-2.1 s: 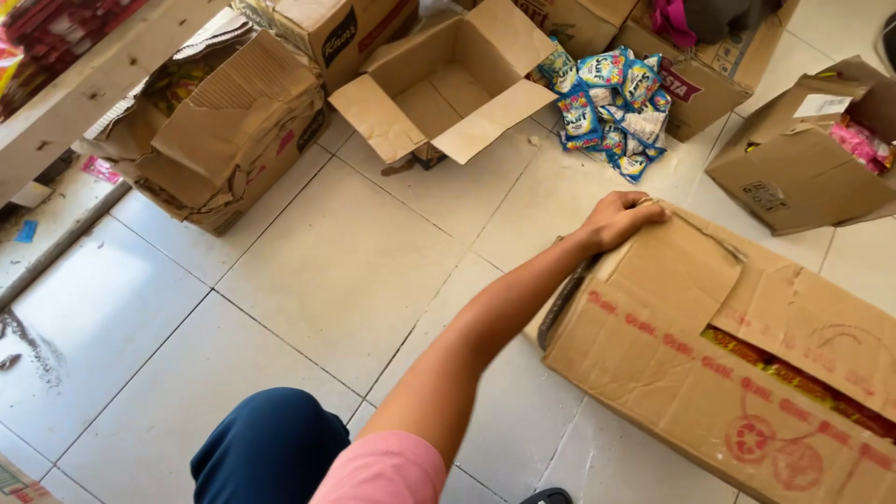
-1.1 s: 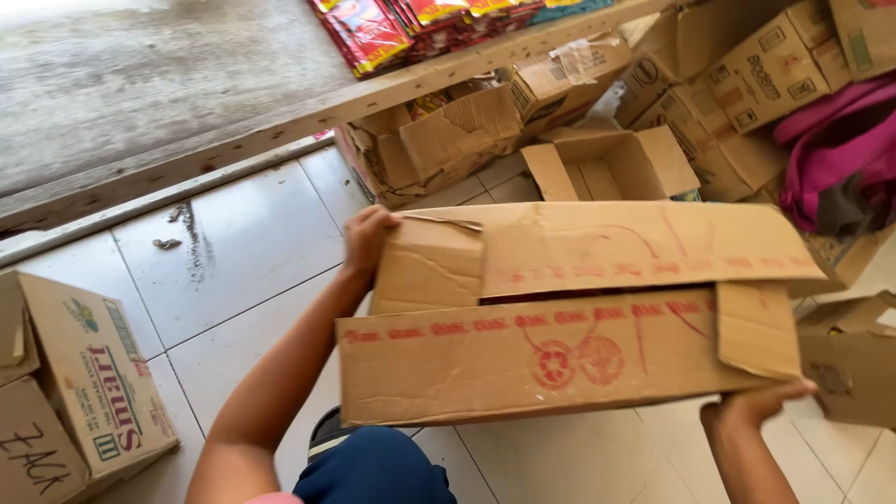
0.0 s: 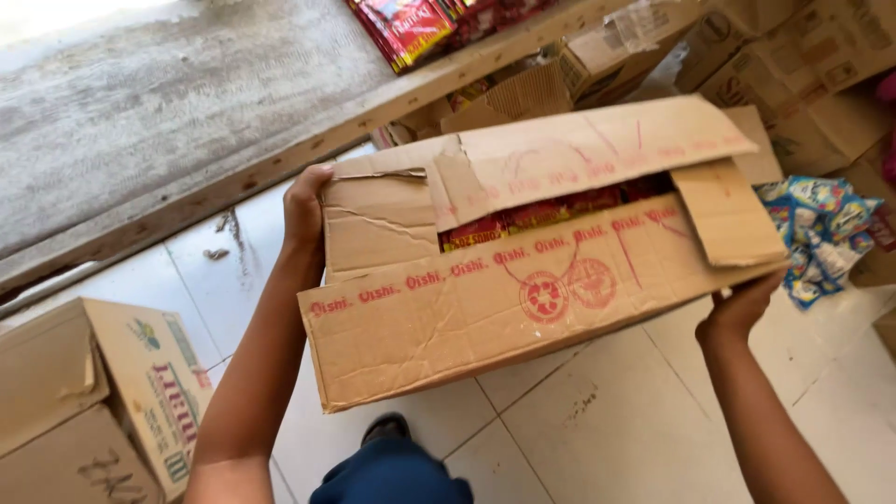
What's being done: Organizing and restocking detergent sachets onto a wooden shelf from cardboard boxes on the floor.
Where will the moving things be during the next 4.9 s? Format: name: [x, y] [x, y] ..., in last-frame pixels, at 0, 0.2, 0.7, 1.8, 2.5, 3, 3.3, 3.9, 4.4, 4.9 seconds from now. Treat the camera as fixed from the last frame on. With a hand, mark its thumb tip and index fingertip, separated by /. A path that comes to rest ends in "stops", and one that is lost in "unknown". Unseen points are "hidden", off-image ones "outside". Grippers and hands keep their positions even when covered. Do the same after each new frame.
long Oishi cardboard box of sachets: [539, 245] [538, 249] [512, 231] [571, 275] [570, 288] [574, 294] [592, 309] [586, 298] [584, 293] [575, 292]
left hand: [318, 171]/[333, 175] [325, 183]/[339, 183] [419, 264]/[409, 240] outside/[469, 469] [507, 478]/[500, 416] [530, 481]/[499, 442] [557, 448]/[546, 407] [366, 349]/[303, 302] [342, 341]/[313, 312] [332, 339]/[309, 309]
right hand: [785, 270]/[765, 250] [797, 284]/[775, 263] [700, 267]/[742, 218] [770, 179]/[765, 178] [763, 263]/[732, 275] [772, 263]/[741, 272] [783, 248]/[796, 229] [636, 175]/[685, 103] [580, 125]/[602, 83] [561, 149]/[565, 149]

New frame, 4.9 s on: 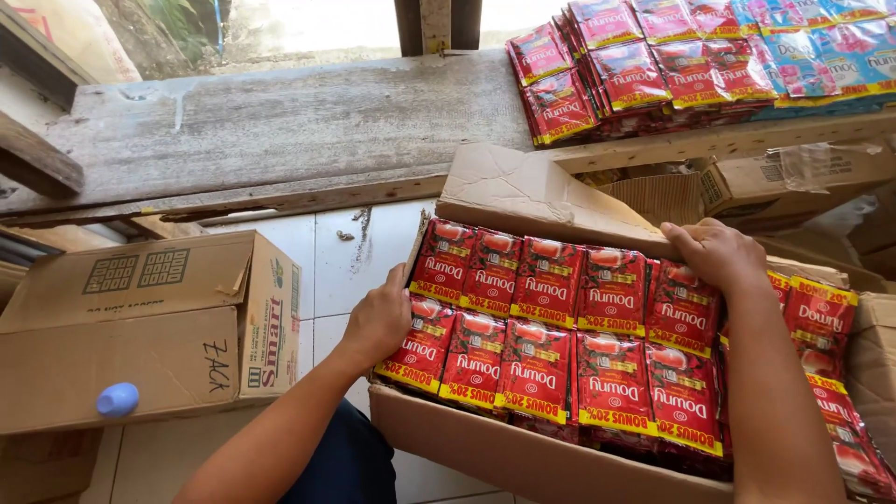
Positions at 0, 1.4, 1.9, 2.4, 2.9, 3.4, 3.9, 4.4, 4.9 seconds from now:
long Oishi cardboard box of sachets: [623, 350] [558, 348] [581, 333] [579, 337] [500, 346] [512, 343] [576, 363] [624, 364] [616, 321]
left hand: [405, 292]/[400, 264] [417, 306]/[413, 283] [404, 295]/[394, 262] [387, 304]/[378, 269] [333, 292]/[333, 259] [335, 282]/[340, 250] [345, 278]/[345, 247] [345, 282]/[343, 252] [344, 272]/[343, 242]

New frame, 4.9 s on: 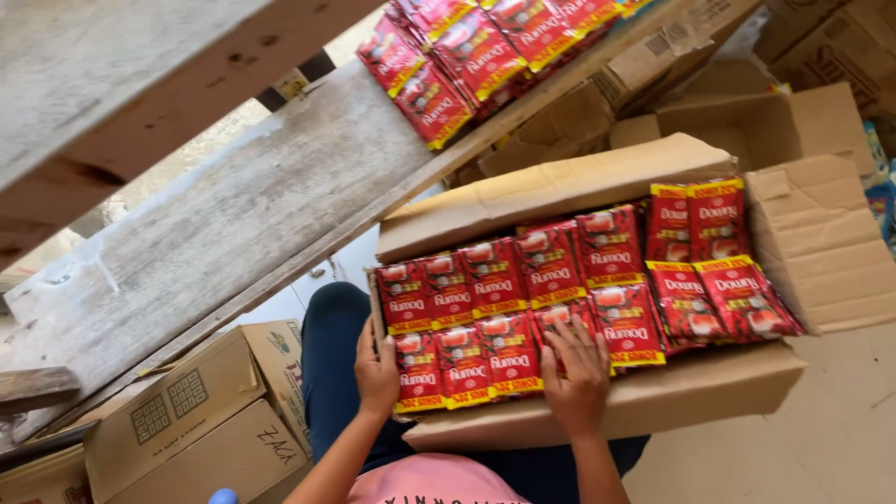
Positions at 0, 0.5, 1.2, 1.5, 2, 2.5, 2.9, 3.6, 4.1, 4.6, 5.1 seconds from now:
long Oishi cardboard box of sachets: [574, 294] [580, 314] stops
bunch of red Downy sachet strips: [410, 333] [410, 333] [410, 333] [410, 333] [410, 333] [419, 347] [420, 354] [416, 381] [429, 359] [428, 365] [419, 383]
left hand: [386, 337]/[371, 316] [400, 343]/[372, 313] [472, 305]/[465, 261] [460, 324]/[462, 296] [454, 329]/[458, 304] [425, 289]/[418, 258] [407, 324]/[407, 290] [401, 374]/[405, 343] [415, 321]/[423, 292] [433, 332]/[432, 284] [405, 348]/[405, 332]
right hand: [548, 348]/[549, 332] [533, 355]/[535, 342] [511, 375]/[523, 371] [513, 371]/[524, 368] [521, 371]/[532, 364] [508, 377]/[515, 363] [438, 367]/[446, 327] [432, 386]/[448, 330] [451, 381]/[467, 336] [458, 381]/[474, 337] [444, 390]/[472, 334]

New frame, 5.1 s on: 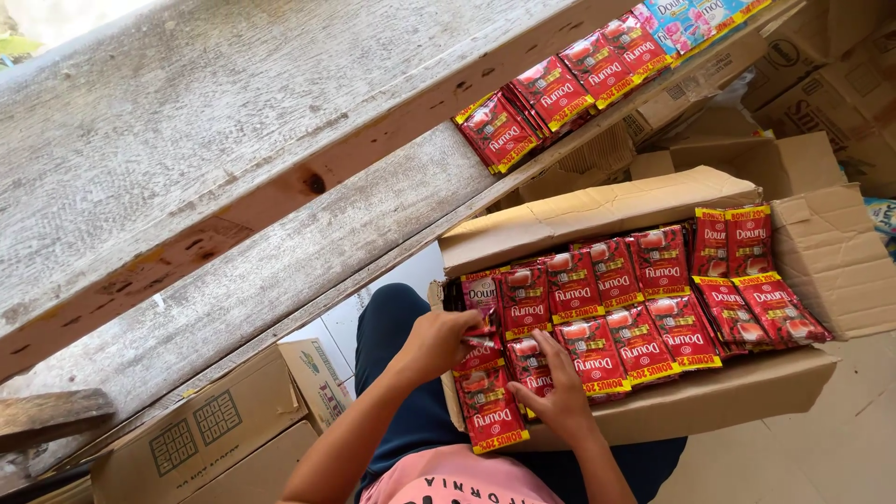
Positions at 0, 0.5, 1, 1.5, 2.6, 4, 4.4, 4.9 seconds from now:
bunch of red Downy sachet strips: [486, 378] [474, 394] [481, 352] [573, 327] [576, 321] [488, 215] [514, 125] [515, 125]
left hand: [474, 344]/[473, 328] [451, 387]/[463, 362] [479, 337]/[478, 319] [516, 329]/[508, 315] [569, 336]/[578, 311] [460, 193]/[462, 182] [474, 91]/[468, 85] [491, 83]/[472, 68]
right hand: [512, 383]/[538, 329] [477, 422]/[484, 328] [486, 399]/[488, 339] [618, 357]/[627, 322] [583, 355]/[592, 298] [536, 249]/[526, 224] [540, 148]/[552, 136] [537, 137]/[547, 139]

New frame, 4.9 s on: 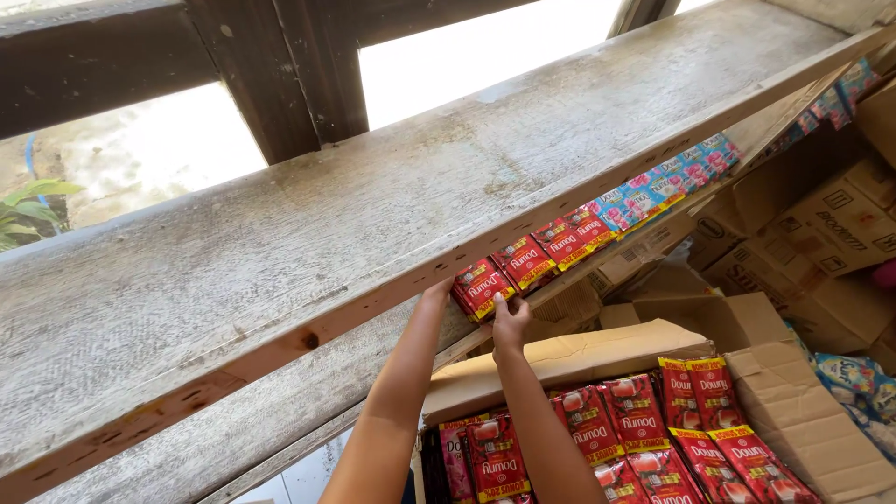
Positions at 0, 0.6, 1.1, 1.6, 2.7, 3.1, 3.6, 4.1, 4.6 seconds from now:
left hand: [458, 246]/[442, 232] [463, 254]/[449, 240] [469, 263]/[457, 252] [477, 265]/[465, 251] [451, 265]/[450, 258] [457, 262]/[457, 259] [462, 264]/[459, 259] [444, 260]/[439, 256] [451, 262]/[442, 260]
right hand: [499, 292]/[509, 293] [479, 311]/[508, 284] [495, 252]/[504, 251] [489, 253]/[501, 233] [466, 314]/[483, 280] [466, 314]/[483, 279] [466, 308]/[473, 279] [469, 314]/[475, 283] [472, 312]/[478, 281]

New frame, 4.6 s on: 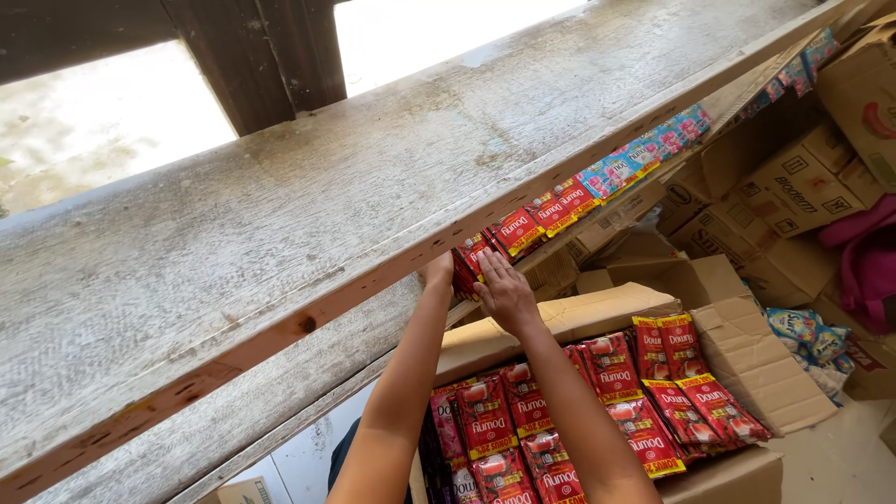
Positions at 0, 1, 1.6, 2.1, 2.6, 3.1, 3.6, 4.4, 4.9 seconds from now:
bunch of red Downy sachet strips: [472, 260] [469, 258] [468, 261] [474, 251] [476, 253] [469, 254] [468, 253] [454, 254] [454, 254]
left hand: [448, 233]/[437, 231] [458, 227]/[451, 215] [467, 223]/[456, 211] [454, 214]/[448, 209] [474, 232]/[462, 230] [445, 218]/[434, 199] [441, 221]/[436, 210] [432, 293]/[413, 275] [457, 473]/[446, 457]
right hand: [475, 283]/[481, 251] [468, 289]/[477, 257] [515, 310]/[535, 274] [486, 305]/[494, 281] [480, 295]/[494, 267] [476, 298]/[477, 267] [477, 296]/[480, 263] [537, 370]/[543, 333] outside/[512, 483]

